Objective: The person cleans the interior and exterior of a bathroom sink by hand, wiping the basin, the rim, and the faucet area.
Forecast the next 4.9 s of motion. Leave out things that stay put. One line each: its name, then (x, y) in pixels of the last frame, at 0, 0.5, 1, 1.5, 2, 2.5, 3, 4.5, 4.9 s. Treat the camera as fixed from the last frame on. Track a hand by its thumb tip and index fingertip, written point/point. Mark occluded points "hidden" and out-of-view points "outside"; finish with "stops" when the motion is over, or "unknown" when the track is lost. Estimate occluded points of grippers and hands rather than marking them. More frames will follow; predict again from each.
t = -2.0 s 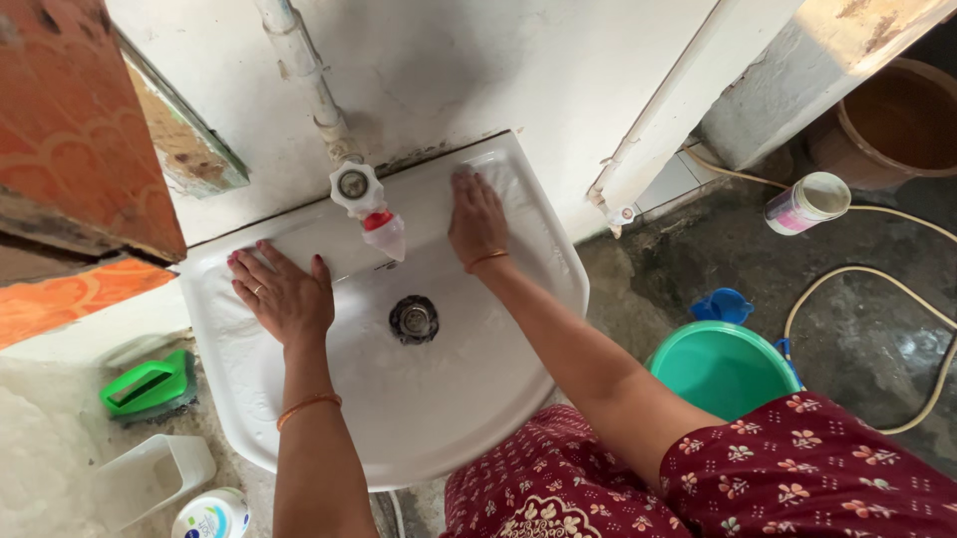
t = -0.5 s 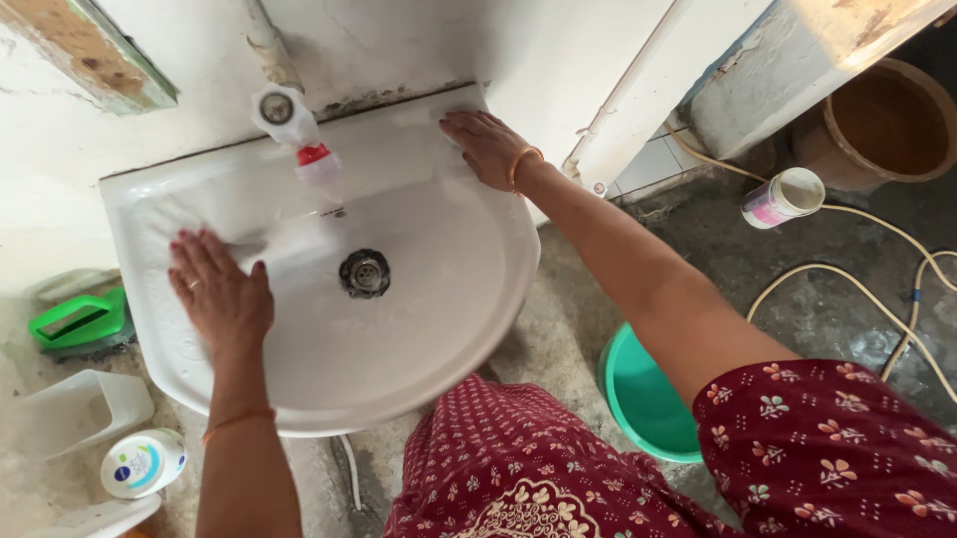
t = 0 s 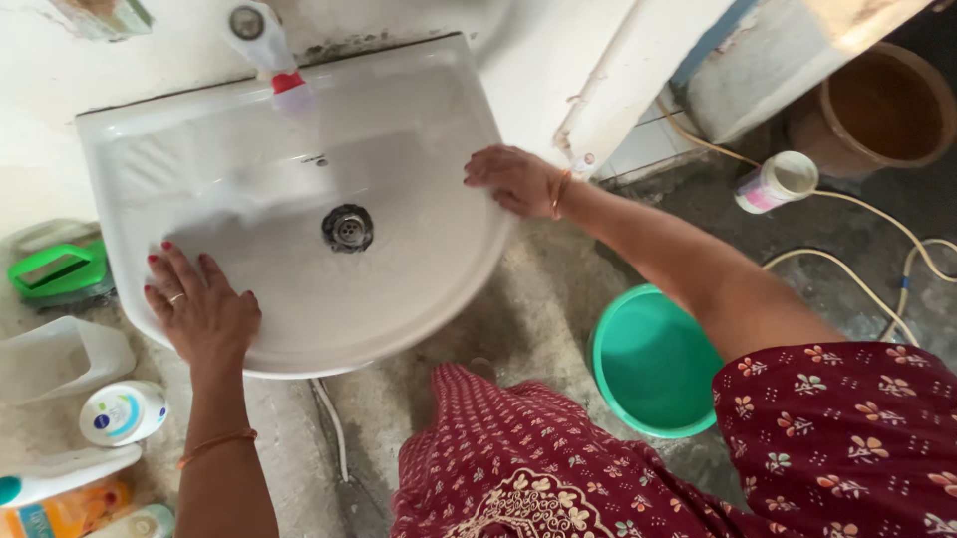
left hand: (248, 294)/(201, 254) (318, 312)/(310, 338) (261, 329)/(246, 313) (197, 375)/(173, 348) (154, 378)/(138, 353) (136, 388)/(143, 349) (223, 335)/(114, 359) (194, 287)/(77, 300) (198, 276)/(90, 288)
right hand: (502, 192)/(471, 182) (406, 324)/(431, 311) (397, 323)/(389, 303) (346, 335)/(332, 317) (179, 367)/(151, 315) (304, 396)/(241, 385) (79, 248)/(86, 237) (324, 146)/(338, 106) (320, 137)/(337, 115)

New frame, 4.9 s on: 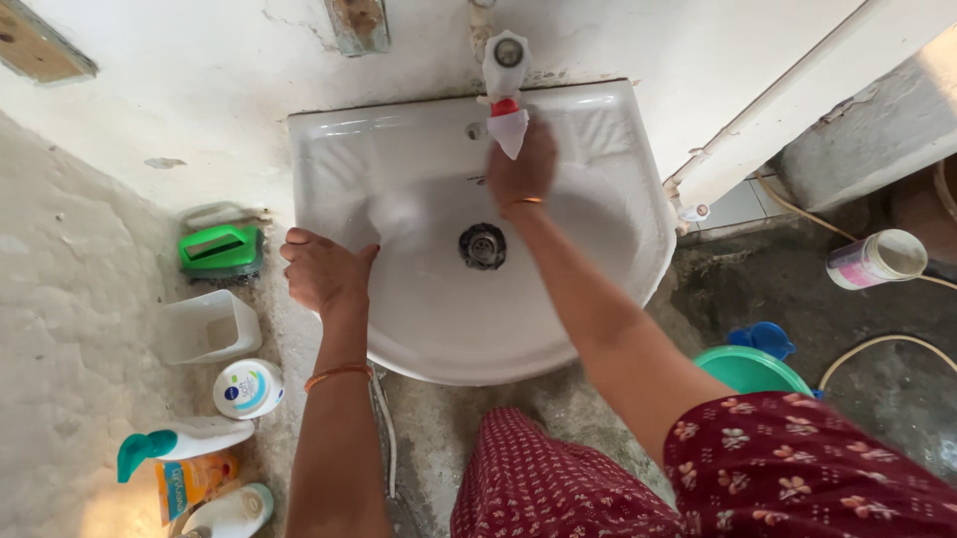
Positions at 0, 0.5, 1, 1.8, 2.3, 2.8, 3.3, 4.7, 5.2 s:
small pale green scrub pad: hidden hidden hidden hidden (589, 118) hidden hidden (586, 120) (486, 126)
left hand: (378, 251)/(297, 247) (376, 243)/(296, 240) (382, 244)/(298, 240) (382, 233)/(292, 228) (380, 232)/(290, 225) (378, 224)/(291, 216) (385, 228)/(288, 210) stops
right hand: (499, 141)/(519, 123) (379, 221)/(364, 184) (524, 191)/(552, 133) (425, 208)/(419, 143) (544, 125)/(590, 112) (370, 152)/(369, 129) (492, 158)/(494, 135) (572, 140)/(578, 116) (461, 147)/(473, 120)

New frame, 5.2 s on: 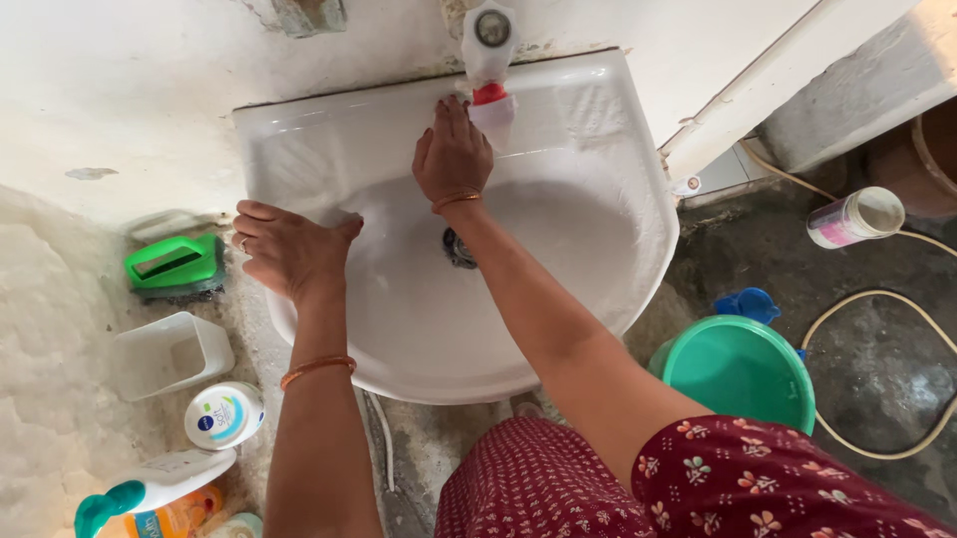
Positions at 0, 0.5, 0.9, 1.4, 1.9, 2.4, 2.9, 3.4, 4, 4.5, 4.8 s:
small pale green scrub pad: (453, 105) (507, 100) (550, 97) hidden hidden hidden hidden hidden hidden hidden hidden
right hand: (427, 130)/(438, 99) (401, 180)/(391, 152) (529, 120)/(539, 97) (426, 145)/(433, 112) (498, 131)/(515, 101) (322, 196)/(310, 162) (515, 197)/(477, 203) (410, 216)/(373, 215) (508, 133)/(537, 99) (394, 198)/(371, 166) (511, 156)/(507, 118)

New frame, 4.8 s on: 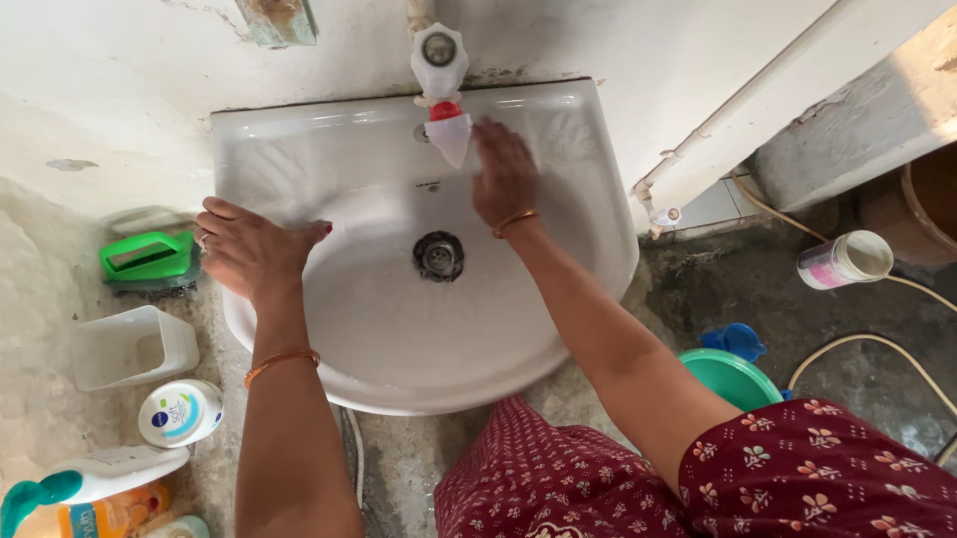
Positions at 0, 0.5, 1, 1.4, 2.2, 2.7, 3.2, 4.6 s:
small pale green scrub pad: hidden hidden hidden (393, 135) (308, 195) (311, 162) (278, 155) (255, 190)
right hand: (480, 167)/(475, 128) (338, 186)/(327, 157) (387, 153)/(383, 120) (379, 155)/(386, 126) (332, 193)/(306, 201) (326, 158)/(297, 163) (302, 153)/(260, 152) (267, 188)/(245, 191)

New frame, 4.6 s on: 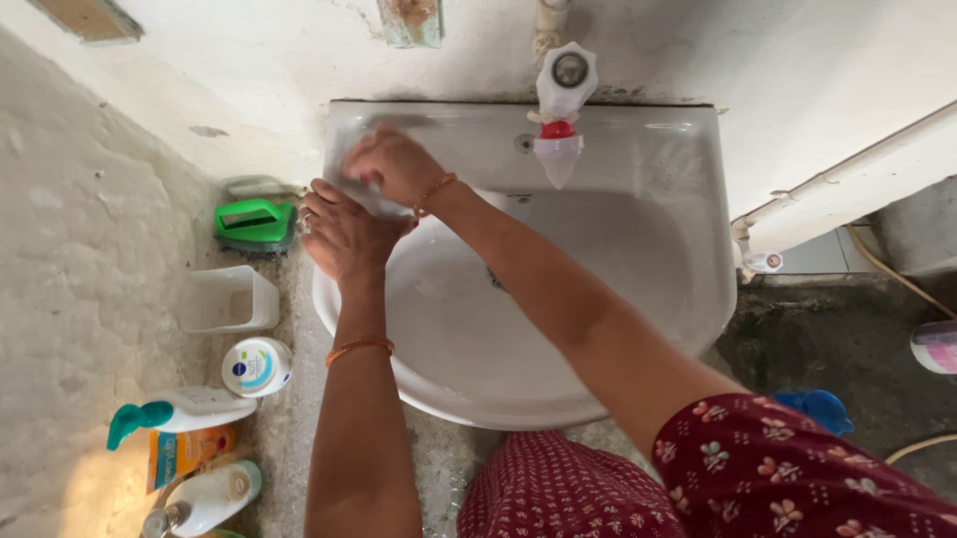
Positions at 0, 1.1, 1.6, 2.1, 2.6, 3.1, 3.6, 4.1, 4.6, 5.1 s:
small pale green scrub pad: (363, 176) (391, 152) (391, 162) (450, 153) (458, 185) (483, 171) (503, 175) (474, 174) (446, 174) (421, 204)
left hand: (417, 224)/(321, 189) (415, 226)/(324, 191) (414, 228)/(318, 194) (412, 225)/(316, 193) (409, 228)/(310, 196) (407, 232)/(306, 197) (407, 231)/(306, 198) (406, 237)/(316, 178) (404, 240)/(340, 172) (407, 239)/(332, 175)
right hand: (374, 176)/(355, 176) (401, 148)/(374, 144) (398, 164)/(377, 156) (455, 161)/(440, 153) (473, 191)/(452, 188) (490, 175)/(469, 172) (520, 180)/(501, 167) (544, 175)/(536, 178) (452, 179)/(433, 168) (433, 205)/(412, 206)

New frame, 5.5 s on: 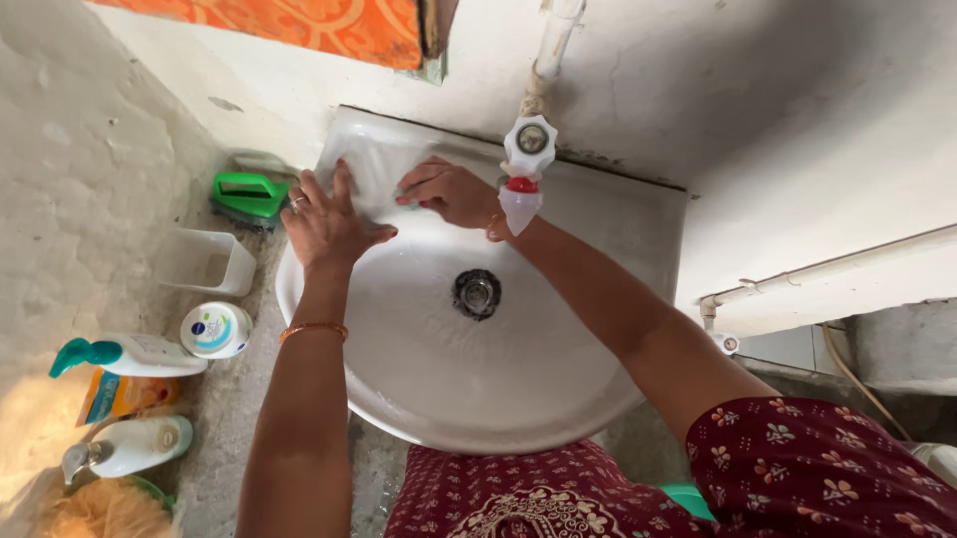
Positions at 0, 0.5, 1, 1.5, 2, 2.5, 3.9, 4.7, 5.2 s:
small pale green scrub pad: (408, 202) (434, 172) (406, 176) (404, 169) (389, 175) (390, 172) (371, 201) (378, 158) (362, 155)
left hand: (394, 237)/(341, 163) (393, 236)/(338, 162) (395, 237)/(338, 163) (399, 236)/(340, 162) (400, 237)/(313, 163) (400, 237)/(312, 162) (401, 241)/(319, 163) (401, 237)/(316, 161) (400, 234)/(316, 156)
right hand: (421, 208)/(401, 204) (444, 178)/(425, 171) (415, 180)/(399, 174) (413, 172)/(395, 166) (401, 174)/(383, 173) (399, 168)/(388, 173) (388, 204)/(367, 203) (391, 167)/(369, 152) (381, 166)/(352, 147)

